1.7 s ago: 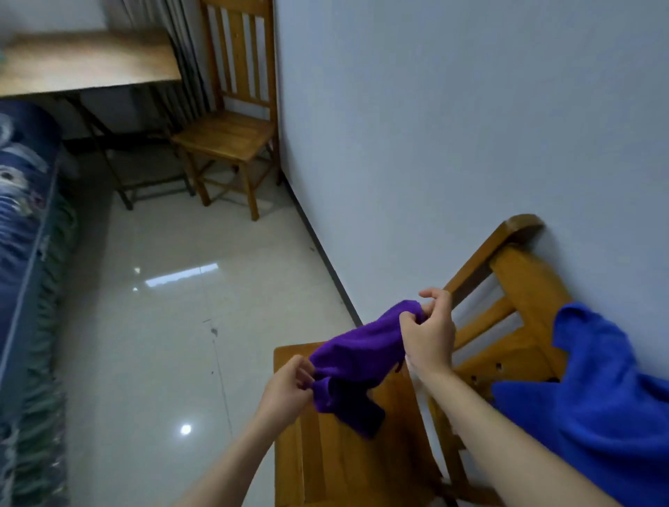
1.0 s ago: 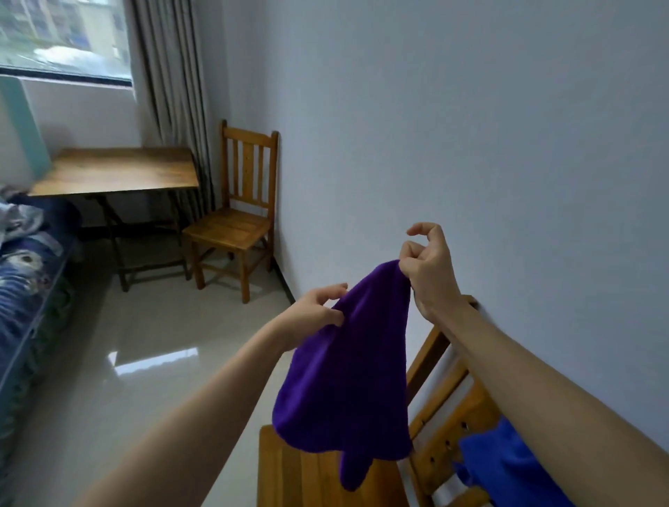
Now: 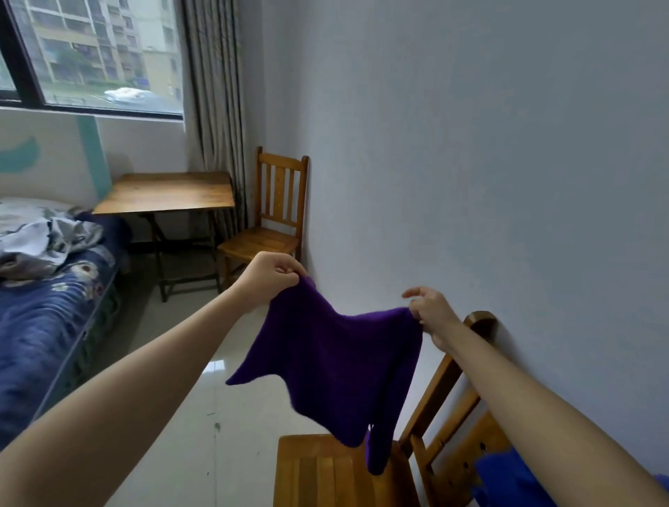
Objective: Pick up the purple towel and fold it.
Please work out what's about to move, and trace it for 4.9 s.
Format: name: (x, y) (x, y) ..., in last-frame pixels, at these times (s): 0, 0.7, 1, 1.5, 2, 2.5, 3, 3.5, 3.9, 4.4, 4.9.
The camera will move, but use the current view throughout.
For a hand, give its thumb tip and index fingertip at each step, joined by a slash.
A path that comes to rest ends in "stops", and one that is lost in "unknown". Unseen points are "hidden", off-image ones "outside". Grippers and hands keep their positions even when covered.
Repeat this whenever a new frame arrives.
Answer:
purple towel: (337, 368) (299, 416) (309, 375) (338, 319) (328, 320) (350, 451) outside outside outside outside outside
left hand: (297, 275)/(309, 276) (302, 301)/(317, 302) (284, 325)/(300, 303) (252, 285)/(251, 281) (246, 241)/(244, 231) (249, 398)/(247, 393) outside outside outside (271, 496)/(271, 500) (304, 497)/(293, 496)
right hand: (414, 315)/(398, 300) (326, 329)/(328, 328) (340, 276)/(338, 274) (422, 199)/(424, 189) (464, 236)/(467, 223) (492, 384)/(491, 377) outside outside outside/(376, 506) (392, 465)/(396, 468) (372, 503)/(379, 486)

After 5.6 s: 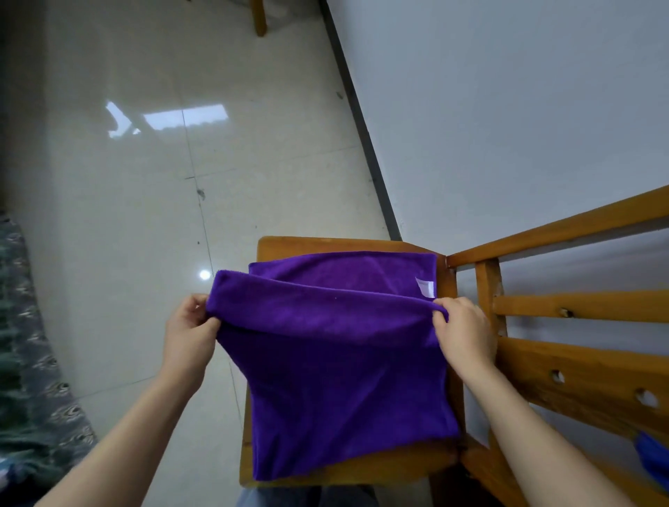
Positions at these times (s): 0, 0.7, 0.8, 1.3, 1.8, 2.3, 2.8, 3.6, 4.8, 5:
purple towel: (343, 366) (344, 353) (344, 354) (344, 351) (340, 352) (313, 239) (326, 149) (329, 278) (337, 389) (336, 386)
left hand: (213, 327)/(220, 308) (232, 293)/(239, 297) (237, 297)/(240, 296) (253, 272)/(256, 274) (252, 268)/(256, 261) (172, 199)/(174, 192) (94, 112)/(68, 83) (189, 315)/(186, 283) (248, 329)/(247, 301) (231, 320)/(241, 312)
right hand: (435, 304)/(434, 295) (432, 261)/(433, 262) (426, 260)/(433, 258) (414, 264)/(412, 246) (419, 261)/(418, 255) (477, 174)/(478, 164) (553, 102)/(566, 77) (525, 258)/(532, 252) (434, 321)/(432, 325) (448, 312)/(440, 318)

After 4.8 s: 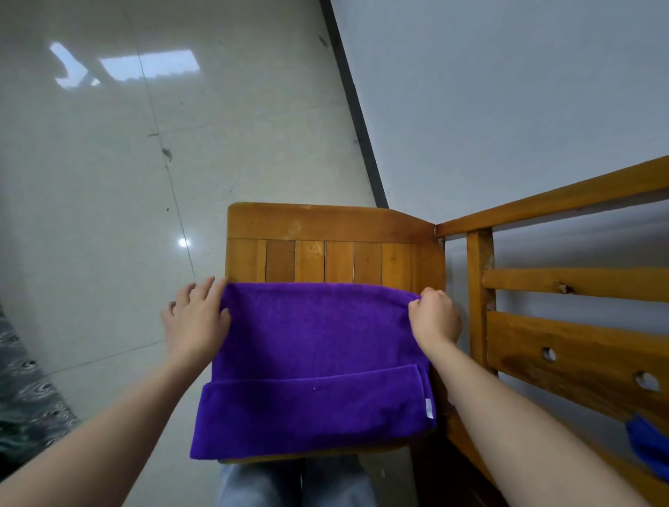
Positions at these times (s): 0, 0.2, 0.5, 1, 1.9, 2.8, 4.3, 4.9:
purple towel: (319, 366) (318, 364) (316, 350) (311, 352) (303, 331) (318, 316) (277, 324) (280, 322)
left hand: (221, 306)/(219, 275) (201, 296)/(213, 287) (203, 297)/(184, 277) (221, 384)/(219, 377) (184, 310)/(182, 298) (238, 362)/(213, 321) (222, 292)/(185, 272) (245, 367)/(264, 335)
right hand: (421, 295)/(420, 298) (436, 284)/(428, 292) (422, 282)/(425, 275) (406, 351)/(422, 338) (437, 285)/(438, 277) (422, 320)/(430, 321) (295, 371)/(298, 329) (335, 384)/(306, 341)

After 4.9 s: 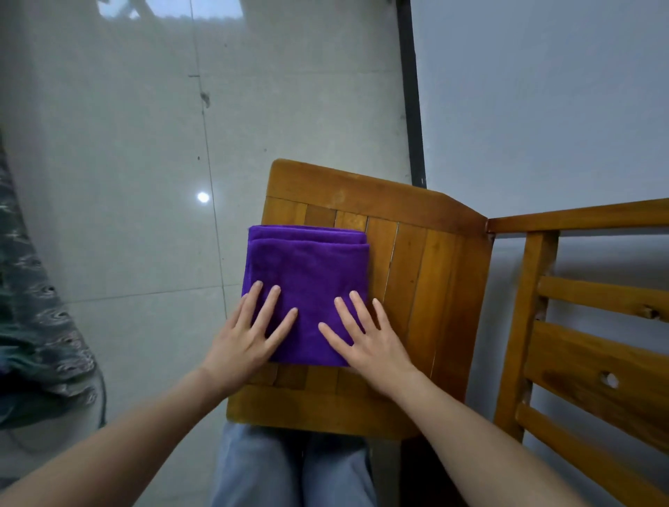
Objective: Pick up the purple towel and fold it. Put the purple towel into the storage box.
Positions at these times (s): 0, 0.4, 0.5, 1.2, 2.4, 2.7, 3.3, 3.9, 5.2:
purple towel: (306, 293) (318, 270) (339, 282) hidden hidden hidden hidden hidden hidden
left hand: (266, 332)/(289, 303) (246, 324)/(280, 273) (249, 310)/(283, 262) unknown
right hand: (351, 365)/(330, 317) (370, 306)/(360, 287) (393, 305)/(385, 286) unknown

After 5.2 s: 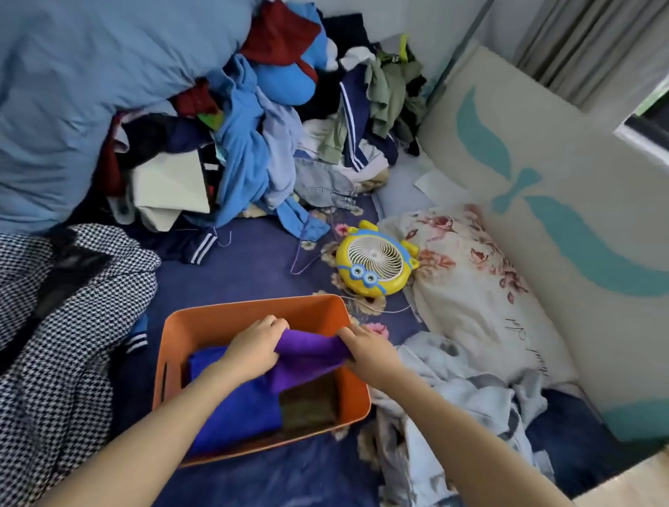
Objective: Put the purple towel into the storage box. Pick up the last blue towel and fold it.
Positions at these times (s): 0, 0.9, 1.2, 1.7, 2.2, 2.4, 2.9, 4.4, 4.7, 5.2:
purple towel: (307, 355) (303, 372) (308, 378) (308, 378) hidden hidden hidden hidden hidden hidden
left hand: (268, 346)/(285, 331) (302, 405)/(299, 381) (287, 377)/(285, 355) (233, 453)/(221, 423) outside unknown
right hand: (344, 352)/(337, 331) (326, 392)/(325, 381) (334, 363)/(335, 356) (305, 358)/(297, 344) outside unknown

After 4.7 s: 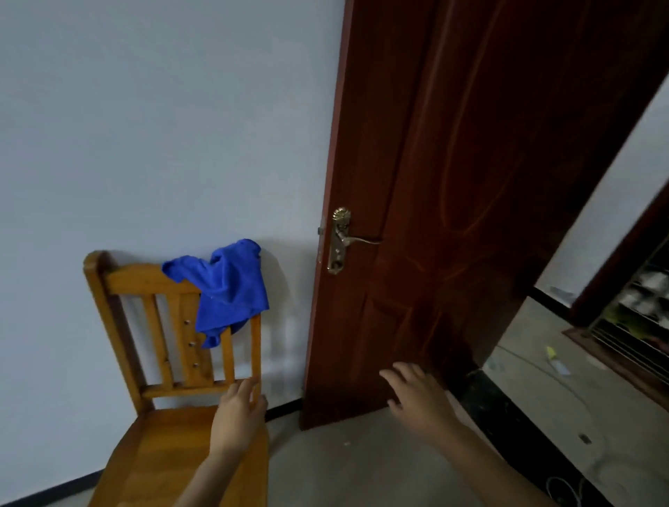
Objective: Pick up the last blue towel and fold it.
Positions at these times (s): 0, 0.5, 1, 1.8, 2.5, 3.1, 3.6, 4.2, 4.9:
blue towel: (225, 287) (225, 287) (222, 285) (208, 376) (261, 433) (135, 435) (204, 395) (211, 378) (122, 413)
left hand: (263, 390)/(259, 371) (206, 334)/(208, 340) (190, 276)/(196, 276) (154, 342)/(148, 332) (135, 473)/(183, 400) outside (112, 351)/(114, 350) (100, 327)/(108, 323) outside
right hand: (384, 384)/(376, 352) (284, 309)/(271, 287) (252, 297)/(239, 277) (189, 345)/(137, 329) (228, 386)/(200, 401) (155, 316)/(167, 310) (145, 341)/(133, 336) (132, 325)/(126, 332) (141, 301)/(140, 300)

